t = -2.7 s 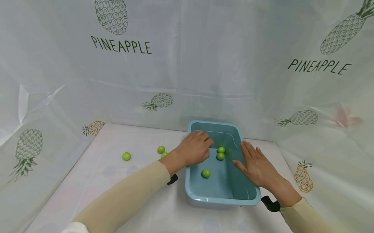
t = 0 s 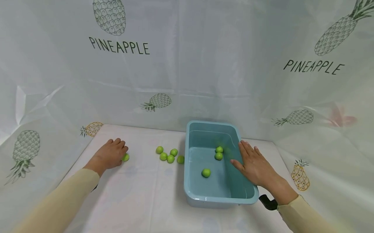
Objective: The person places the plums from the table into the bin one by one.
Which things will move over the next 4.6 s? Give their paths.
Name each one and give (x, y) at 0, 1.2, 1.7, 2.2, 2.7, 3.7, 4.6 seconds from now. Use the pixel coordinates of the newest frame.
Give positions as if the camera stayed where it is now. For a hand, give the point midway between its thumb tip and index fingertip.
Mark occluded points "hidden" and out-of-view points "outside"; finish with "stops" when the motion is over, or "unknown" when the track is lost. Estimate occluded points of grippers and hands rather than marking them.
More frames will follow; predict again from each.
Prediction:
green plum: (126, 157) (131, 150) (134, 140) (138, 132) (150, 125) (182, 123) (209, 143)
left hand: (120, 158) (125, 147) (126, 141) (130, 133) (144, 126) (179, 123) (208, 143)

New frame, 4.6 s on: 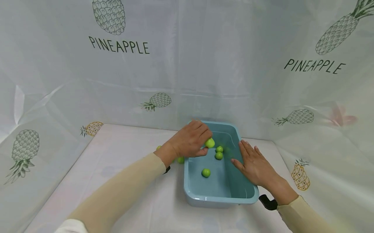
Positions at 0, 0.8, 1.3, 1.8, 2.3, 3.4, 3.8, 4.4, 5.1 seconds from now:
green plum: (210, 143) (213, 148) (208, 152) (207, 147) stops
green plum: (158, 148) (158, 148) (158, 148) (158, 148) (158, 148) (158, 148) (162, 150) (161, 145) (162, 136)
left hand: (208, 142) (212, 149) (207, 153) (206, 152) (191, 136) (158, 146) (159, 148) (157, 144) (156, 138)

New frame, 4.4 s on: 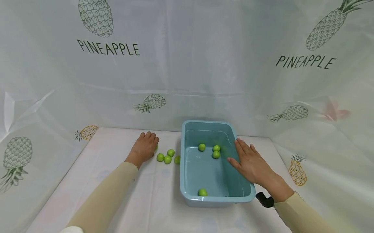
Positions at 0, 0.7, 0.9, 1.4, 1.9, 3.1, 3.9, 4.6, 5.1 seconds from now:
green plum: (156, 147) (157, 137) (158, 135) (166, 129) (174, 125) (197, 133) (203, 145) (205, 153) (209, 150)
left hand: (152, 145) (151, 139) (152, 137) (162, 130) (169, 126) (194, 134) (200, 146) (203, 155) (203, 156)

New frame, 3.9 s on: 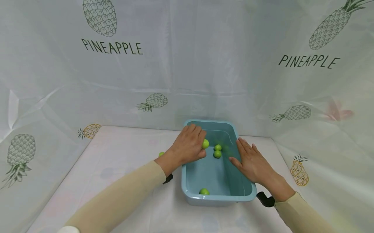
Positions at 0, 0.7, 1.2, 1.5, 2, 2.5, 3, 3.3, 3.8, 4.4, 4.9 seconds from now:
green plum: (205, 144) (207, 152) (211, 149) stops
green plum: (161, 154) (161, 154) (161, 154) (161, 154) (161, 154) (161, 154) (161, 154) (164, 157) (162, 156) (159, 149) (161, 140)
left hand: (202, 145) (205, 154) (205, 155) (204, 151) (179, 139) (161, 154) (162, 157) (162, 158) (160, 157) (155, 146) (157, 141)

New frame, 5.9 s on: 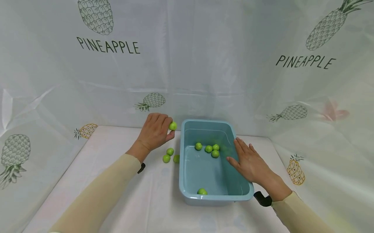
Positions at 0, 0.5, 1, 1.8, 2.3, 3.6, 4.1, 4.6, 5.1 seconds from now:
green plum: (173, 126) (190, 132) (201, 144) (202, 151) (203, 153) (210, 169) stops
left hand: (171, 126) (189, 133) (198, 146) (201, 154) (202, 155) (167, 138) (164, 155) (167, 159) (163, 157)

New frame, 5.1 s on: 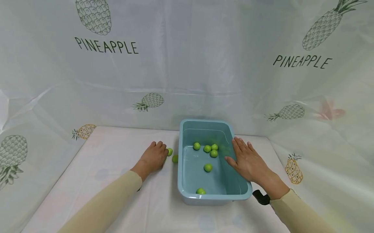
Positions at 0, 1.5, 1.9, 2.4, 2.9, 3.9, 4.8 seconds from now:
green plum: hidden (168, 140) (173, 132) (192, 142) (199, 149) (190, 154) (190, 154)
left hand: (162, 157) (167, 139) (173, 131) (192, 143) (198, 150) (199, 151) (172, 140)

